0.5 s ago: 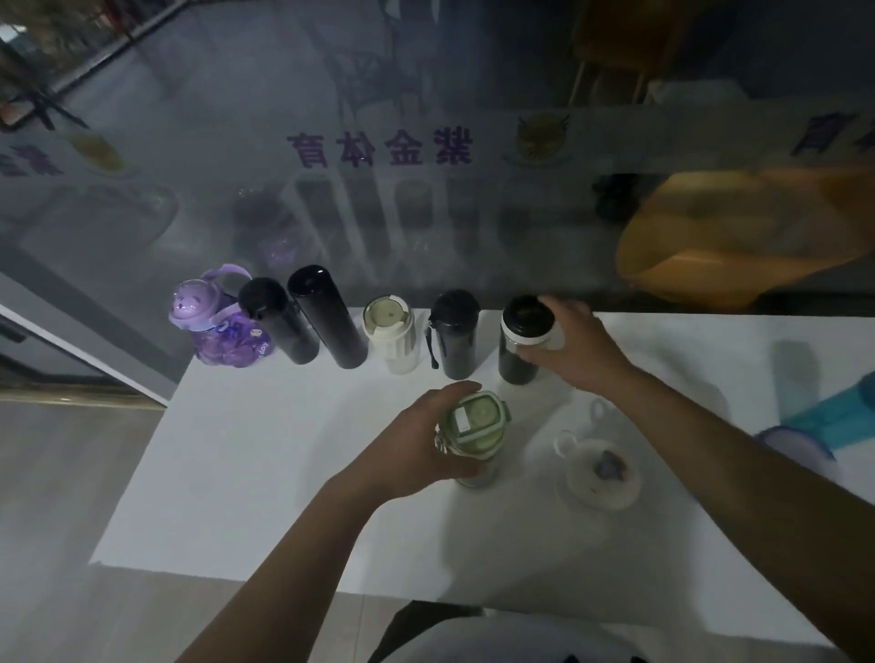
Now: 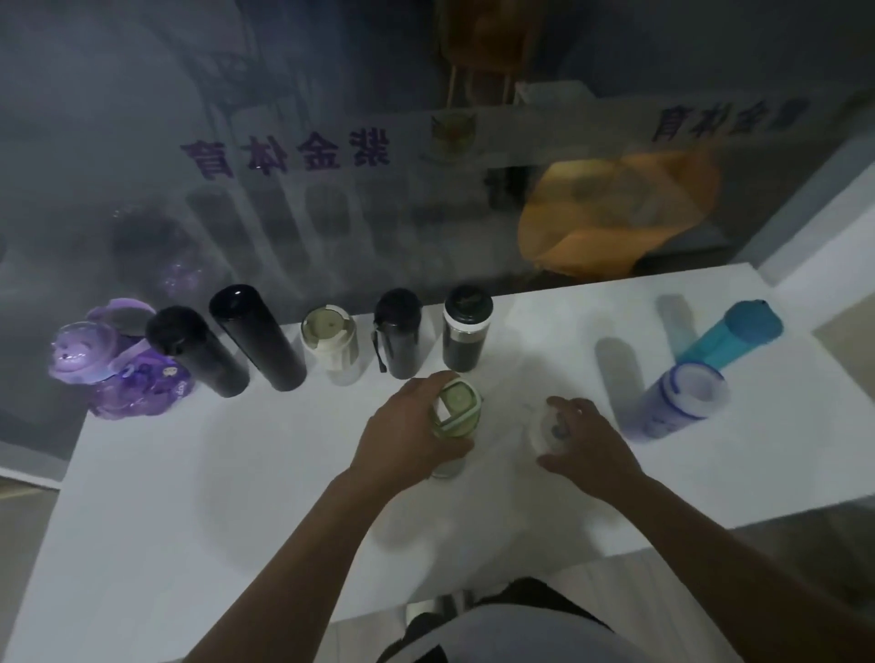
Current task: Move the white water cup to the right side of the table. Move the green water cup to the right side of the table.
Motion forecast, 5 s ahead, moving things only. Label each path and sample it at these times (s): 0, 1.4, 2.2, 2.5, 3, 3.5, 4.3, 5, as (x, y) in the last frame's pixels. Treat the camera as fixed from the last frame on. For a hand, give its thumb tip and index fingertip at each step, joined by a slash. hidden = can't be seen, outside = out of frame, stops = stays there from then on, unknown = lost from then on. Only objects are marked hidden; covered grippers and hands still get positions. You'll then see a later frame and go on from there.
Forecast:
green water bottle with flip lid: (453, 424) (555, 309) stops
white cup with loop handle: (550, 432) (620, 432) (620, 432) (620, 432) (615, 428) (643, 373) (628, 319) (620, 318)
translucent purple cup with blue rim: (678, 402) (750, 387) (703, 391) (697, 393) (717, 407) (758, 394) (780, 392) (759, 383)
left hand: (474, 443)/(459, 377) (588, 300)/(563, 256) (652, 447)/(586, 387) (621, 473)/(594, 398) (614, 470)/(613, 399) (654, 408)/(631, 346) (643, 337)/(617, 292) (692, 344)/(658, 300)
right hand: (536, 466)/(545, 404) (725, 377)/(726, 359) (692, 413)/(683, 352) (685, 416)/(685, 356) (709, 425)/(712, 369) (756, 412)/(751, 358) (771, 414)/(756, 357) (760, 399)/(732, 350)

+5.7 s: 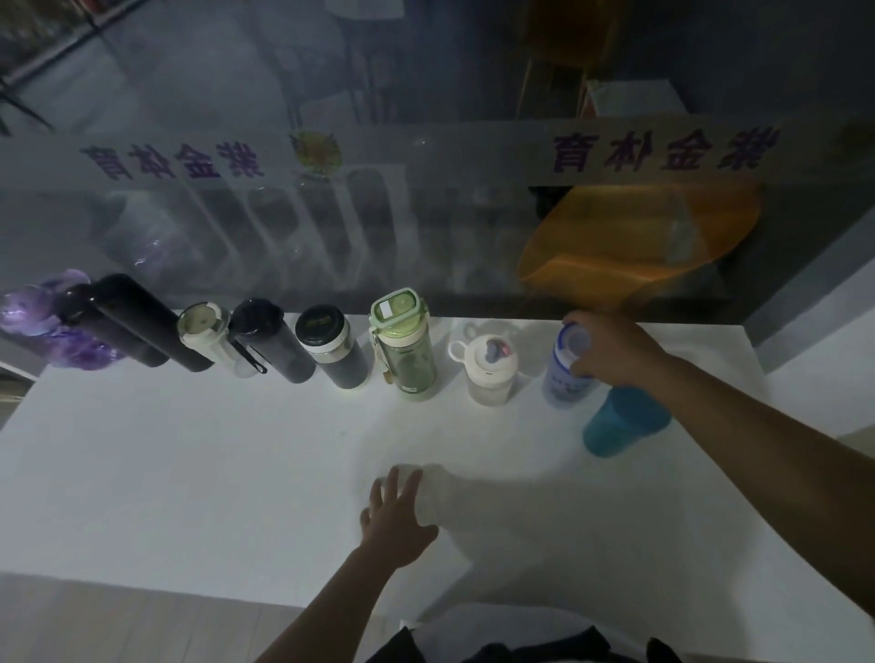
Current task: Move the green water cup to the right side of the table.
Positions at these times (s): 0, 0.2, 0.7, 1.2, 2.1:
translucent purple cup with blue rim: (569, 364) (571, 365) (579, 363) (579, 363) (586, 359)
teal water bottle: (625, 421) (625, 421) (625, 421) (626, 416) (658, 372)
left hand: (438, 526)/(416, 468) (439, 523)/(419, 468) (444, 527)/(428, 465) (467, 497)/(455, 450) (613, 380)/(566, 318)
right hand: (571, 374)/(563, 326) (567, 372)/(562, 324) (595, 368)/(626, 321) (617, 426)/(647, 364) (654, 377)/(676, 331)

